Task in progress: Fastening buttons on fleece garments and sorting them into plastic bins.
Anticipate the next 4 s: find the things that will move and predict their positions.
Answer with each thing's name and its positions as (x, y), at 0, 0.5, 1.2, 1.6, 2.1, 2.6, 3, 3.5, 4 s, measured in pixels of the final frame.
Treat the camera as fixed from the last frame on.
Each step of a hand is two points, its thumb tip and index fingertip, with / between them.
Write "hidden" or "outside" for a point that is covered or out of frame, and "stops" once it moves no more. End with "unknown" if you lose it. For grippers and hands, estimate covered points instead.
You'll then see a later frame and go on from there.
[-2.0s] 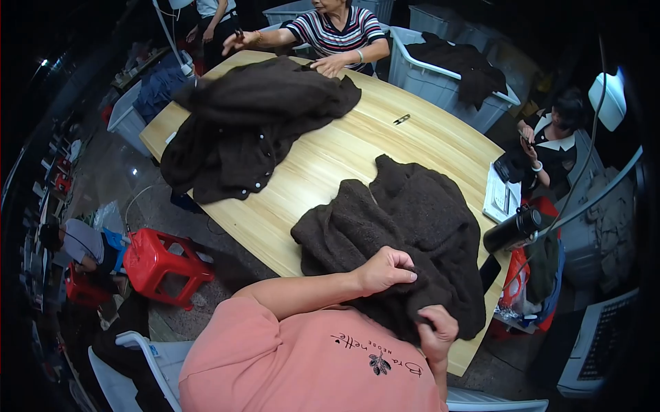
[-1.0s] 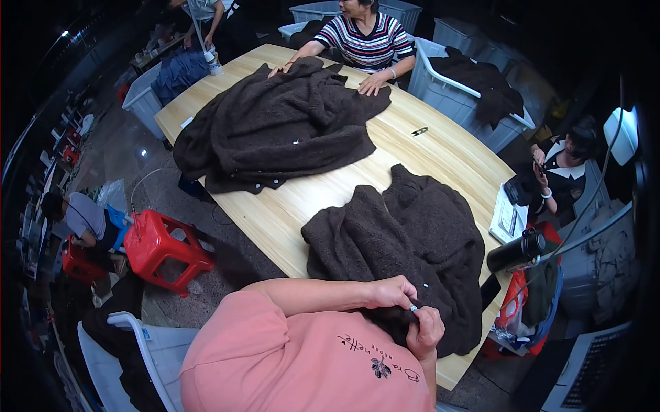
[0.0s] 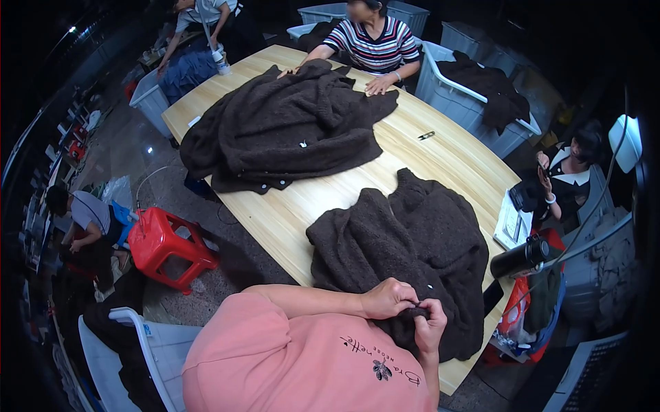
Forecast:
dark brown fleece cardigan: (376, 255) (378, 260) (394, 278) (400, 280) (393, 282) (392, 283) (407, 318) (496, 382) hidden
left hand: (410, 305)/(414, 303) (407, 308)/(411, 306) (400, 295)/(399, 291) (397, 291)/(394, 286) (357, 311)/(363, 309) (370, 298)/(393, 293) (387, 276)/(403, 273) (555, 373)/(559, 367) unknown
right hand: (419, 313)/(418, 307) (414, 316)/(413, 312) (435, 314)/(438, 304) (467, 329)/(472, 323) (411, 367)/(410, 346) (373, 329)/(382, 309) (362, 345)/(365, 339) (371, 407)/(374, 401) outside

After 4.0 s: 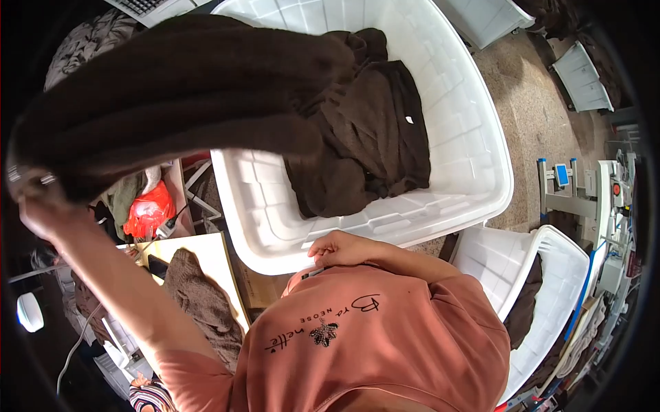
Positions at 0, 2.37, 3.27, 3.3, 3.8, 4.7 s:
dark brown fleece cardigan: (201, 299) (210, 328) (208, 341) (209, 342) (212, 343) (214, 333)
right hand: (318, 264)/(310, 258) (214, 316)/(204, 320) (188, 362)/(197, 356) (196, 360)/(202, 351) (198, 352)/(191, 351) (215, 358)/(213, 349)

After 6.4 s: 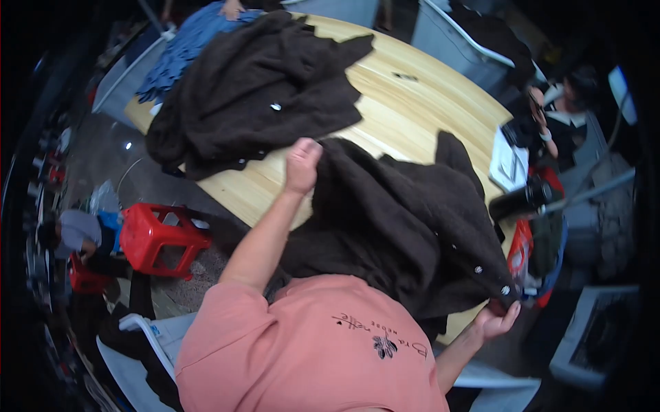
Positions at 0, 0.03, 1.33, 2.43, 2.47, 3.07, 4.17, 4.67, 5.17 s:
dark brown fleece cardigan: (397, 227) (399, 225) (373, 236) (385, 220) (386, 221) (384, 220) (384, 219) (381, 215) (390, 227)
left hand: (320, 147)/(323, 149) (319, 143)/(322, 145) (301, 219)/(301, 216) (416, 260)/(413, 260) (415, 260)/(413, 262) (402, 261)/(404, 258) (384, 246)/(388, 246) (383, 247)/(386, 249) (387, 244)/(395, 239)
right hand: (513, 301)/(513, 294) (514, 302)/(514, 296) (441, 270)/(443, 261) (424, 277)/(422, 271) (422, 277)/(420, 271) (408, 269)/(405, 263) (399, 250)/(397, 247) (398, 252)/(396, 252) (424, 250)/(424, 246)

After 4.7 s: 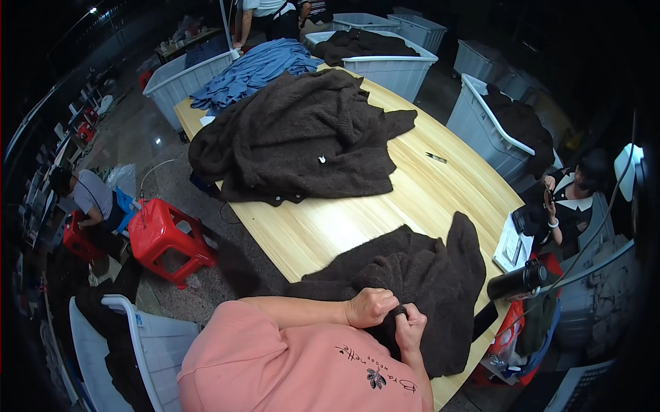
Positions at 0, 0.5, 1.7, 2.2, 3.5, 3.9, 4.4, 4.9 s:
dark brown fleece cardigan: (392, 278) (399, 289) (418, 294) (431, 296) (415, 290) stops
left hand: (389, 305)/(391, 307) (392, 303)/(401, 300) (398, 283)/(403, 283) (414, 314)/(414, 311) (397, 306)/(404, 303) (395, 305)/(406, 304) (394, 308)/(406, 307) (394, 316)/(403, 316)
right hand: (399, 313)/(398, 312) (424, 313)/(425, 309) (416, 325)/(423, 317) (425, 337)/(430, 333) (405, 315)/(406, 307) (406, 314)/(406, 308) (407, 314)/(409, 305) (404, 322)/(408, 317)

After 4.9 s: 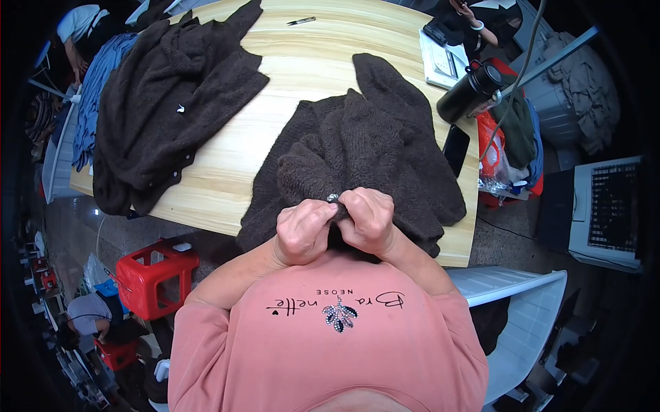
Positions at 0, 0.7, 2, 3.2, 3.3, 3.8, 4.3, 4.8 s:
dark brown fleece cardigan: (335, 167) (337, 160) (332, 166) (345, 172) (347, 173) (346, 176) (294, 180) (264, 202)
left hand: (328, 210)/(333, 206) (309, 194)/(320, 184) (345, 191)/(345, 165) (329, 177)/(331, 176) (328, 173)/(331, 175) (305, 161)/(309, 161) (370, 208)/(376, 200) (332, 195)/(335, 189)
right hand: (347, 208)/(344, 201) (357, 199)/(356, 187) (420, 194)/(422, 186) (390, 210)/(395, 197) (395, 208)/(396, 198) (392, 219)/(396, 209) (388, 220)/(377, 213) (359, 192)/(340, 188)

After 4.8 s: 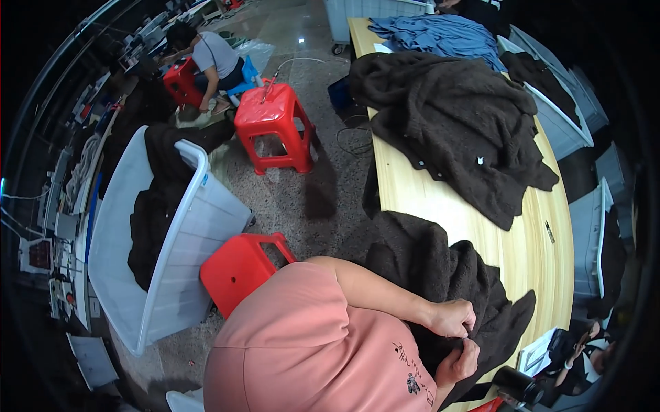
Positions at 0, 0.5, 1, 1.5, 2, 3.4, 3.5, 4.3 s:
dark brown fleece cardigan: (438, 278) (436, 278) (435, 279) (439, 286) (461, 307) (470, 318) (469, 319) (476, 330)
left hand: (461, 335)/(464, 335) (457, 334)/(463, 334) (454, 335)/(458, 336) (456, 343)/(457, 344) (449, 331)/(456, 338) (465, 332)/(464, 333) (466, 330)/(465, 331) (473, 318)/(476, 321)
right hand: (461, 351)/(466, 339) (462, 347)/(465, 340) (457, 343)/(458, 337) (456, 353)/(456, 345) (441, 351)/(447, 347) (445, 353)/(458, 352) (443, 354)/(455, 352) (456, 382)/(471, 374)

